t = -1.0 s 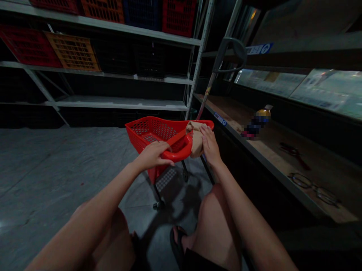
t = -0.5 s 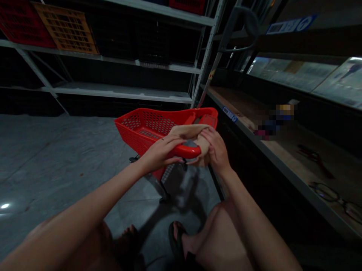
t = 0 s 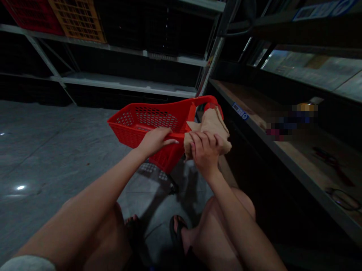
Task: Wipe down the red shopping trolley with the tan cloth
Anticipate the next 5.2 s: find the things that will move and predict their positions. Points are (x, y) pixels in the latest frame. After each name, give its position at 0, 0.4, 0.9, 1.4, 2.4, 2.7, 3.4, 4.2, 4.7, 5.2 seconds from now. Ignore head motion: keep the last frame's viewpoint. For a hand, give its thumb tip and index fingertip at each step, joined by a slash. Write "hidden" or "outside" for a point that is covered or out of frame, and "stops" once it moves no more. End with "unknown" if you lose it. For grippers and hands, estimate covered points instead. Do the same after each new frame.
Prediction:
red shopping trolley: (161, 132) (161, 136) (162, 134) (164, 131) (166, 131) (166, 130) (168, 130) (175, 135) (172, 134) (171, 133)
tan cloth: (210, 129) (209, 137) (212, 134) (205, 140) (191, 151) (204, 142) (195, 138) (196, 163) (192, 142) (199, 135)
left hand: (178, 141)/(171, 138) (168, 145)/(163, 142) (178, 146)/(174, 140) (180, 146)/(175, 138) (175, 143)/(178, 134) (164, 142)/(163, 141) (171, 149)/(172, 145) (177, 150)/(180, 145) (161, 153)/(162, 152) (157, 155)/(164, 151)
right hand: (192, 143)/(191, 132) (202, 139)/(204, 131) (199, 146)/(198, 144) unknown

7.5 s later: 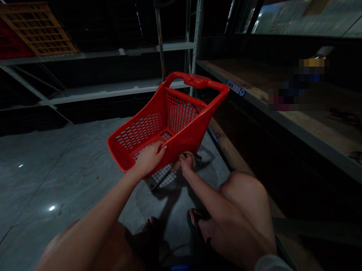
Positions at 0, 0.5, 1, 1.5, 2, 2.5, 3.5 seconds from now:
tan cloth: (182, 160) (186, 158) (182, 139) (184, 143) (183, 144) (180, 155) (188, 154)
left hand: (165, 147)/(165, 149) (151, 158)/(151, 166) (158, 158)/(161, 155) (156, 168)/(165, 149) (159, 171)/(167, 147) (151, 169)/(151, 165) (171, 161)/(164, 159)
right hand: (180, 151)/(181, 151) (186, 148)/(187, 143) (182, 142)/(184, 136) (185, 146)/(187, 140) (183, 149)/(183, 143) (177, 161)/(177, 157) (182, 157)/(184, 153)

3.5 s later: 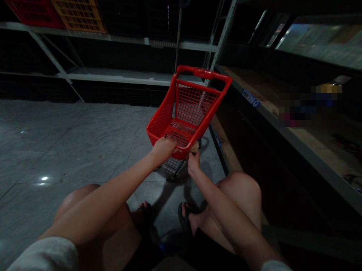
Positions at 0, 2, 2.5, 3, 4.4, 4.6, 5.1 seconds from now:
red shopping trolley: (184, 117) (172, 119) (161, 119) (151, 118) (135, 122) (132, 123) (128, 122)
tan cloth: (195, 148) (208, 150) (201, 153) (194, 157) (189, 148) (190, 148) (193, 145)
left hand: (180, 151)/(173, 148) (179, 155)/(182, 155) (177, 156)/(181, 147) (171, 149)/(170, 142) (171, 144)/(173, 142) (172, 143)/(174, 142) (167, 138)/(166, 137)
right hand: (189, 150)/(192, 147) (205, 152)/(208, 154) unknown

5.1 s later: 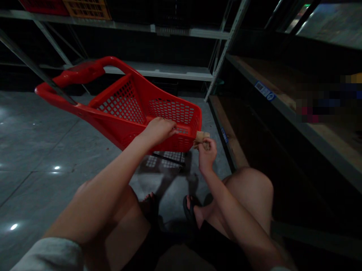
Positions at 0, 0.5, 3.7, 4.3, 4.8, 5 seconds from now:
tan cloth: (202, 139) (194, 136) (177, 142) (171, 140) (164, 148) (163, 129)
left hand: (176, 132)/(174, 130) (177, 131)/(172, 132) (161, 126)/(157, 130) (157, 126)/(156, 131) (140, 127)/(135, 130) (139, 126)/(136, 130)
right hand: (200, 145)/(201, 142) (192, 141)/(191, 138) (177, 144)/(177, 143) (171, 143)/(171, 142) (163, 151)/(163, 148) (163, 133)/(162, 128)

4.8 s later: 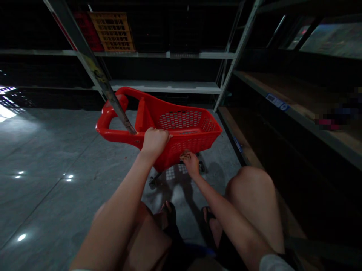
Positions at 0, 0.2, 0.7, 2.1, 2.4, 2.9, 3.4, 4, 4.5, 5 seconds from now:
red shopping trolley: (167, 132) (165, 130) (165, 131) (182, 140) (177, 138) (178, 133) (179, 136) (180, 135) (181, 133) (182, 132)
tan cloth: (186, 156) (188, 138) (181, 159) (191, 145) (186, 160) (180, 146) (193, 135) (177, 164) (188, 152) (203, 140)
left hand: (170, 136)/(164, 139) (169, 135)/(165, 139) (170, 137)/(165, 139) (139, 146)/(137, 132) (159, 143)/(149, 150) (166, 144)/(158, 152) (165, 144)/(158, 147) (166, 143)/(157, 146) (170, 141)/(160, 144) (178, 140)/(166, 149)
right hand: (184, 158)/(185, 156) (188, 142)/(187, 137) (181, 161)/(179, 159) (185, 151)/(184, 149) (182, 165)/(180, 164) (179, 153)/(175, 141) (199, 145)/(191, 135) (176, 172)/(174, 167) (186, 161)/(185, 153) unknown

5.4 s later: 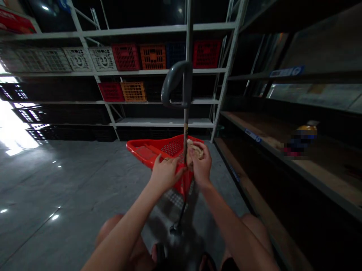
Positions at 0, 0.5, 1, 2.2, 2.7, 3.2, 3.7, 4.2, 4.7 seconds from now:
red shopping trolley: (170, 156) (170, 162) (176, 166) (187, 159) (186, 157) (186, 153) (183, 153) (186, 157) (188, 159)
tan cloth: (195, 151) (202, 112) (214, 168) hidden (211, 155) (222, 144) (217, 141) (211, 157) (224, 158)
left hand: (182, 167)/(178, 162) (184, 165)/(182, 170) (187, 161)/(190, 147) (192, 157)/(188, 154) (201, 159)/(196, 150) (192, 166)/(186, 170) (195, 161)/(191, 168) (199, 158)/(202, 160) (192, 157)/(192, 162)
right hand: (189, 150)/(192, 146) (195, 114)/(202, 104) (216, 168)/(215, 159) unknown

